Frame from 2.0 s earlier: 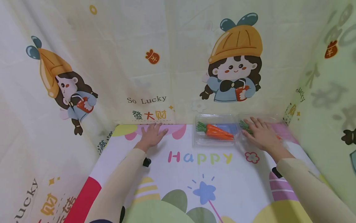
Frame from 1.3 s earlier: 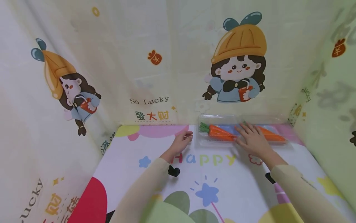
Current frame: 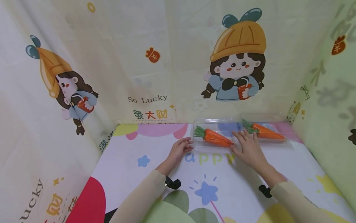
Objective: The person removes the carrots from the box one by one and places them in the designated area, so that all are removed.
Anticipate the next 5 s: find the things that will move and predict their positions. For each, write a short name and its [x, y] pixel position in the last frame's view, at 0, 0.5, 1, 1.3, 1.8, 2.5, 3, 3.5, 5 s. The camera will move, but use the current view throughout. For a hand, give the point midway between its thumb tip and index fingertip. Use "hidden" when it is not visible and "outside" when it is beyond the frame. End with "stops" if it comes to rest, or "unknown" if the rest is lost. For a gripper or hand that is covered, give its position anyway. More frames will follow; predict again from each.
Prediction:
clear plastic clamshell box: [214, 136] [211, 142] [210, 146] [209, 148] [208, 152] stops
orange toy carrot: [215, 140] [211, 145] [210, 148] [210, 151] [209, 154] [213, 156] stops
orange toy carrot: [216, 136] [212, 141] [211, 144] [211, 146] [210, 149] [213, 152] stops
left hand: [189, 142] [186, 148] [185, 154] [184, 157] [183, 161] [182, 165] stops
right hand: [233, 141] [234, 147] [238, 153] [237, 157] [237, 166] [235, 167] [236, 167] [236, 167] [240, 162]

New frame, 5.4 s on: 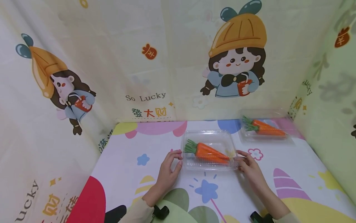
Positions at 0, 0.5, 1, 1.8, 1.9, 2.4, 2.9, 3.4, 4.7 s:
clear plastic clamshell box: [209, 152] [208, 153] [208, 153] [207, 155] [207, 155] [207, 156] [207, 157] [206, 160] [207, 163]
left hand: [182, 162] [180, 153] [179, 145] [178, 137] [178, 136] [179, 133] [180, 131] [178, 131] [179, 138]
right hand: [238, 156] [233, 152] [232, 151] [232, 155] [232, 156] [232, 158] [232, 159] [231, 163] [233, 164]

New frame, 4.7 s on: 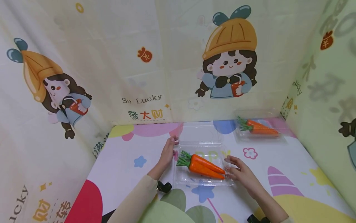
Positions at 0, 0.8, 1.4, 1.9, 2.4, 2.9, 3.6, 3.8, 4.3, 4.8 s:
orange toy carrot: [202, 169] [202, 169] [202, 169] [204, 168] [203, 168] [203, 166] [202, 155] [205, 153] [210, 154] [218, 159]
left hand: [175, 139] [176, 152] [175, 161] stops
right hand: [228, 164] [222, 161] [207, 171] [201, 174] [199, 173] [197, 168] [203, 151] [207, 147] [211, 146] [219, 150]

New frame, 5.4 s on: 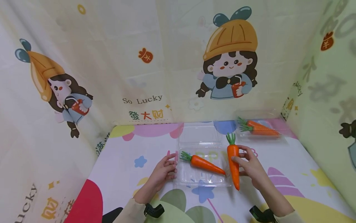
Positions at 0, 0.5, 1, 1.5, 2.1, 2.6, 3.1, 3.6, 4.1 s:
orange toy carrot: [234, 163] [251, 167] [264, 168] [272, 168] [283, 168] [290, 168] stops
right hand: [236, 153] [252, 157] [266, 157] [274, 158] [285, 159] [292, 159] [293, 158] [294, 157] [294, 154]

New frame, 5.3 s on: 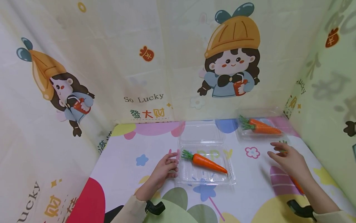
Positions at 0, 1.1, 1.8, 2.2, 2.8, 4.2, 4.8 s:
right hand: [272, 150] [237, 151] [215, 161] [210, 166] [204, 166] [201, 163] [201, 162]

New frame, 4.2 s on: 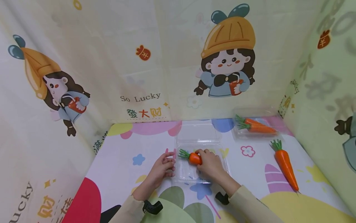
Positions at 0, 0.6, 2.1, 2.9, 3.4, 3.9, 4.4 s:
orange toy carrot: [202, 161] [202, 161] [204, 157] [210, 154] [218, 153] [227, 154] [240, 158]
right hand: [198, 162] [197, 161] [200, 155] [208, 151] [216, 151] [226, 151] [240, 154]

